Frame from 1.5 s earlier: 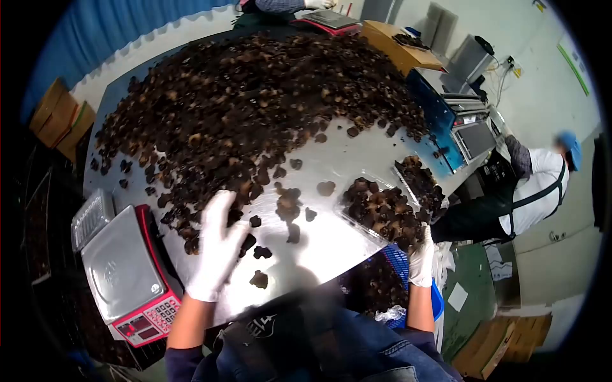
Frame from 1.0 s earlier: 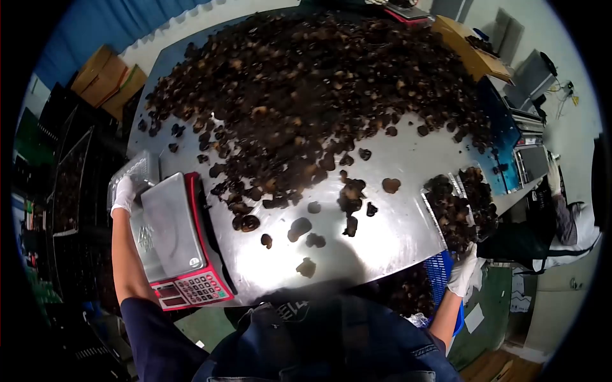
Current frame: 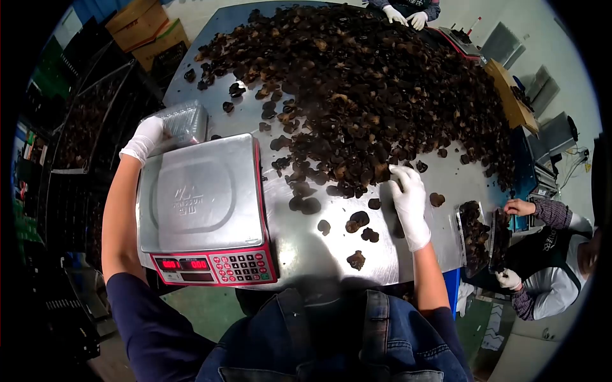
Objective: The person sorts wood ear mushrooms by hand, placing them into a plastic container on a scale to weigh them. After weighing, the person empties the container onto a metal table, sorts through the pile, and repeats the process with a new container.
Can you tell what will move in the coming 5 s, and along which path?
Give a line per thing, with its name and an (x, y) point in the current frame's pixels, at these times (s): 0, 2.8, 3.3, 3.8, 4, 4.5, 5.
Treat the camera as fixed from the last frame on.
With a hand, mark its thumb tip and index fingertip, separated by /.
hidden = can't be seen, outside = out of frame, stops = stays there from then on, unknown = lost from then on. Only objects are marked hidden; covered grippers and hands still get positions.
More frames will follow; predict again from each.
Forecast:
clear plastic tray: (175, 128) (198, 198) stops
large handful of wood ear mushrooms: hidden hidden hidden hidden hidden (380, 224) (393, 221)

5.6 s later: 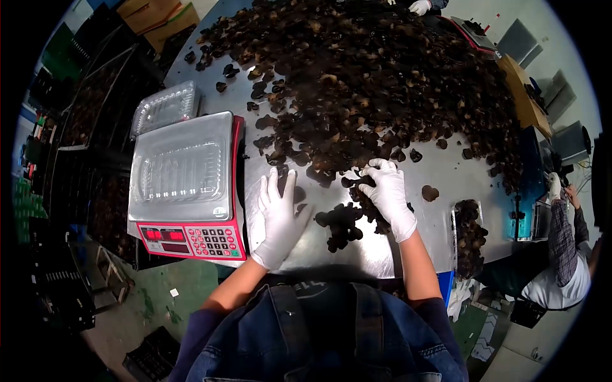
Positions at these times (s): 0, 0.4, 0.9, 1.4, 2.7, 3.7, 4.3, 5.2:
large handful of wood ear mushrooms: (358, 214) (361, 213) (370, 209) (380, 195) (171, 173) stops
left hand: (308, 206)/(297, 180) (312, 239)/(313, 215) (362, 224)/(369, 187) (370, 204)/(372, 184) (206, 222)/(195, 197) (291, 209)/(294, 195) (309, 208)/(285, 178) (329, 214)/(337, 197)
right hand: (363, 186)/(366, 174) (404, 210)/(413, 195) (369, 228)/(372, 190) (373, 202)/(378, 184) (365, 205)/(383, 181) (399, 195)/(400, 190) (348, 232)/(351, 214) (410, 249)/(416, 233)

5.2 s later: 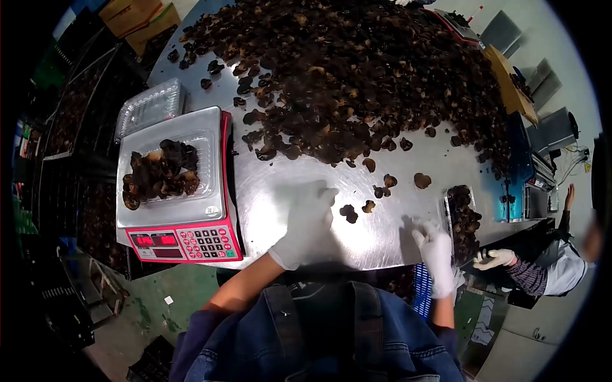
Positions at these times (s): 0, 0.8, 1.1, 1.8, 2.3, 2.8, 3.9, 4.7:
clear plastic tray: (167, 172) (167, 172) (167, 172) (167, 172) (167, 172) (165, 181) (477, 236) (466, 206)
large handful of wood ear mushrooms: (160, 173) (160, 173) (160, 173) (160, 173) (160, 173) (162, 178) (479, 234) (467, 204)
small handful of wood ear mushrooms: hidden (293, 201) (122, 154) hidden hidden hidden hidden hidden
left hand: (325, 206)/(332, 188) (292, 197)/(292, 189) (134, 151)/(130, 147) (95, 156)/(102, 144) (130, 203)/(113, 170) (156, 203)/(136, 174) (437, 204)/(444, 173) (153, 122)/(151, 111)
right hand: (407, 236)/(412, 220) (368, 166)/(372, 155) (266, 148)/(267, 138) (218, 153)/(212, 135) (232, 144)/(236, 112) (222, 143)/(216, 141) (495, 255)/(489, 245) (302, 134)/(313, 91)

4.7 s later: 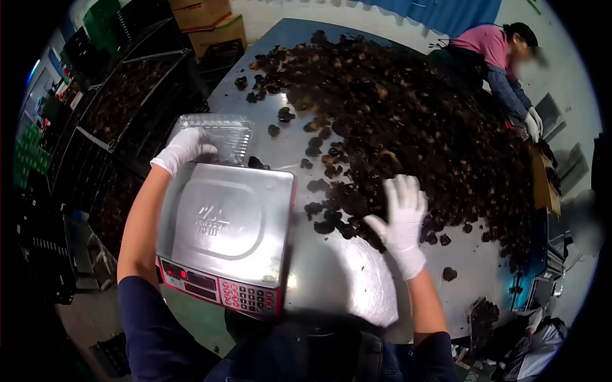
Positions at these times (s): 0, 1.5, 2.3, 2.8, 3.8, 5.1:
clear plastic tray: (212, 138) (197, 196) (211, 135) (214, 134) (199, 203) (198, 204)
left hand: (212, 155)/(211, 141) (190, 242)/(195, 227) (214, 148)/(212, 144) (220, 157)/(212, 145) (199, 240)/(206, 227) outside
right hand: (365, 221)/(387, 184) (418, 294)/(420, 289) (250, 167)/(245, 162) (363, 185)/(364, 182) (399, 192)/(404, 181) (342, 220)/(348, 191)

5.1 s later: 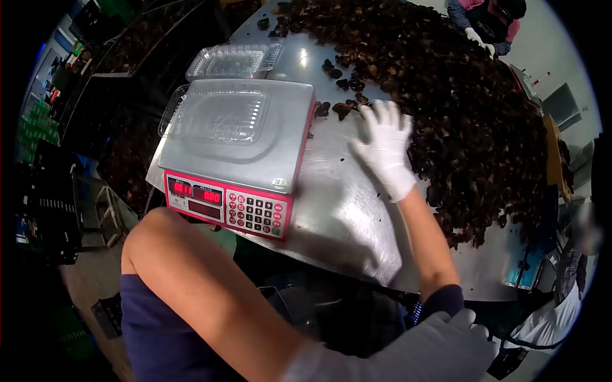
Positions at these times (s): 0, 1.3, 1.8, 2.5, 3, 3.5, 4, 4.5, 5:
left hand: outside/(452, 379) (410, 232)/(418, 201) (402, 348)/(411, 340) (414, 189)/(423, 174) (411, 177)/(419, 161) (373, 188)/(383, 175) (403, 159)/(410, 145) (385, 141)/(392, 129) (380, 156)/(386, 152)
right hand: (359, 141)/(367, 111) (443, 266)/(457, 252) (470, 258)/(473, 252) (401, 238)/(407, 224) (428, 211)/(434, 198) (386, 231)/(411, 206) (406, 205)/(413, 192) (440, 179)/(445, 178) (441, 246)/(450, 233)

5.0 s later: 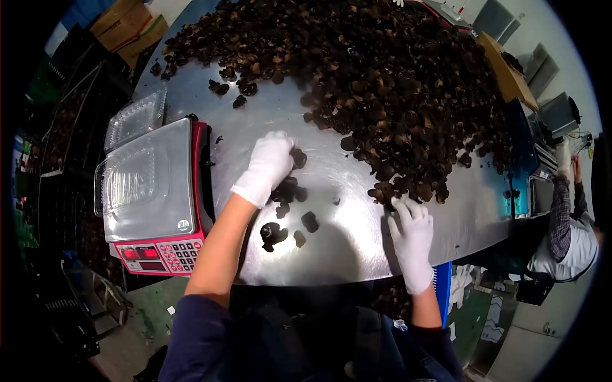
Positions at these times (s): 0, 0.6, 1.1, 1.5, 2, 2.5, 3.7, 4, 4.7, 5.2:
left hand: (283, 153)/(289, 146) (399, 306)/(404, 283) (379, 289)/(386, 264) (302, 235)/(304, 219) (277, 164)/(277, 151) (360, 251)/(373, 228) (360, 139)/(360, 132) (352, 127)/(349, 127) (342, 134)/(335, 130) (330, 148)/(335, 138)
right hand: (390, 220)/(395, 203) (430, 200)/(434, 189) (396, 209)/(396, 194) (373, 203)/(391, 181) (370, 233)/(375, 217) (423, 218)/(434, 202) (418, 165)/(424, 157) (393, 205)/(394, 202) (356, 214)/(369, 191) (359, 169)/(362, 154)

